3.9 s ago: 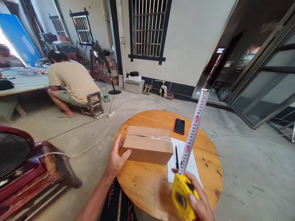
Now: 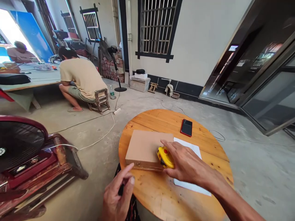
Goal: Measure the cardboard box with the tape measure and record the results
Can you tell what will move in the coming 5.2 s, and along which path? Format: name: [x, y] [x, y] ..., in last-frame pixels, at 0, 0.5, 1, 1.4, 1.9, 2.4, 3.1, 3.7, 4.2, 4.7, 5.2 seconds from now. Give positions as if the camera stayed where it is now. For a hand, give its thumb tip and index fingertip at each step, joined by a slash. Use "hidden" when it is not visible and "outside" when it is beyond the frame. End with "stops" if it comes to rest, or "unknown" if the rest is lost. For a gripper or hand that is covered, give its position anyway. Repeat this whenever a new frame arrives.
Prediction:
brown cardboard box: [148, 150] [151, 152] [148, 140] [147, 134] stops
yellow tape measure: [165, 158] [152, 127] stops
black pen: [184, 162] [184, 162] [184, 162] [186, 161] [246, 204] [222, 177] [219, 183] [202, 167] [202, 174] [199, 178] [198, 178]
left hand: [131, 178]/[132, 166] [132, 168]/[125, 155] unknown
right hand: [167, 168]/[160, 146] [176, 155]/[177, 145] [180, 148]/[176, 144] [187, 165]/[184, 167] [259, 203]/[234, 189] [220, 177]/[215, 171] [213, 181]/[210, 179] [193, 162]/[192, 164] [190, 168]/[188, 172] [189, 172]/[186, 176] [187, 172]/[185, 176]

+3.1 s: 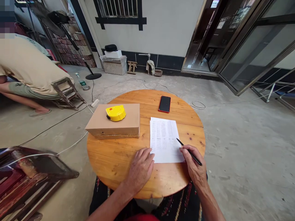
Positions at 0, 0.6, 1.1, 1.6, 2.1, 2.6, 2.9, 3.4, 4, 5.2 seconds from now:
black pen: [189, 152] [173, 142] [174, 147] [172, 151] stops
left hand: [150, 159]/[156, 156] [150, 161]/[155, 156] [155, 163]/[159, 157] stops
right hand: [185, 151]/[183, 149] [165, 139]/[165, 140] [163, 145]/[162, 148] [163, 148]/[161, 152] stops

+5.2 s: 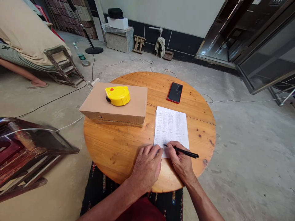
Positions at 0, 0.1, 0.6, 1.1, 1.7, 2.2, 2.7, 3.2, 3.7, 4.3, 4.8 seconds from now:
black pen: [181, 150] [181, 150] [181, 151] [183, 151] [183, 151] [185, 151] [184, 151] [183, 151] [191, 150] [172, 135] [175, 130]
left hand: [158, 158]/[163, 150] [158, 158]/[164, 150] [158, 158]/[163, 150] [159, 158]/[164, 151] [159, 158]/[164, 150] [159, 158]/[164, 151] [159, 158]/[164, 151] [159, 158]/[164, 150] [158, 159]/[164, 151] [159, 159]/[163, 153] [157, 159]/[163, 157]
right hand: [169, 145]/[167, 149] [169, 145]/[167, 149] [169, 146]/[167, 149] [171, 145]/[168, 148] [171, 145]/[168, 148] [173, 145]/[170, 148] [172, 145]/[169, 148] [171, 145]/[169, 148] [177, 143]/[174, 146] [178, 133]/[169, 125] [182, 160]/[178, 150]

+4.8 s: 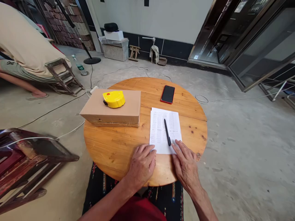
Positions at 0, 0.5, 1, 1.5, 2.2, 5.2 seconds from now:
brown cardboard box: [112, 109] [112, 109] [112, 109] [112, 109] hidden [109, 138]
left hand: [152, 155]/[158, 152] [152, 157]/[158, 154] [156, 152]/[161, 148] [134, 159]/[143, 156] unknown
right hand: [176, 155]/[171, 146] [169, 154]/[166, 147] [173, 148]/[172, 140] [179, 149]/[179, 141] [107, 107]/[110, 90] unknown

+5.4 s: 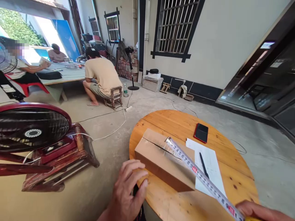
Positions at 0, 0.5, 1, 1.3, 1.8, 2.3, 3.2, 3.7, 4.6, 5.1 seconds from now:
brown cardboard box: [165, 160] [166, 160] [165, 157] [166, 156] [166, 156] [164, 152] [164, 145] [165, 145] [163, 155] [164, 153]
yellow tape measure: hidden [219, 167] [218, 166] [219, 166] [219, 166] [228, 183] [187, 217] [195, 196] [206, 167] [195, 191]
left hand: [142, 178]/[148, 175] [153, 162]/[155, 157] [153, 161]/[156, 156] [153, 161]/[156, 157] [153, 161]/[156, 156] [156, 158]/[156, 154] [155, 152]/[159, 151] [152, 152]/[154, 147] [142, 152]/[138, 141] [144, 162]/[137, 146]

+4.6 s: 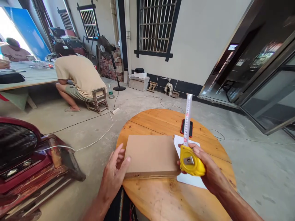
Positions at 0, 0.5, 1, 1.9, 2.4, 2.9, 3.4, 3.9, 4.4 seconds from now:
brown cardboard box: [151, 157] [152, 154] [151, 155] [151, 155] [152, 155] [152, 155] [152, 155] [152, 155] [148, 137]
yellow tape measure: [191, 161] [183, 188] [172, 220] outside outside [185, 220] [165, 174] [154, 147] [154, 147]
left hand: [128, 157]/[123, 145] [132, 167]/[124, 151] [132, 167]/[123, 152] [132, 167]/[124, 152] [120, 162]/[117, 147] [142, 185]/[140, 176] [132, 191]/[136, 180] [132, 179]/[123, 163] unknown

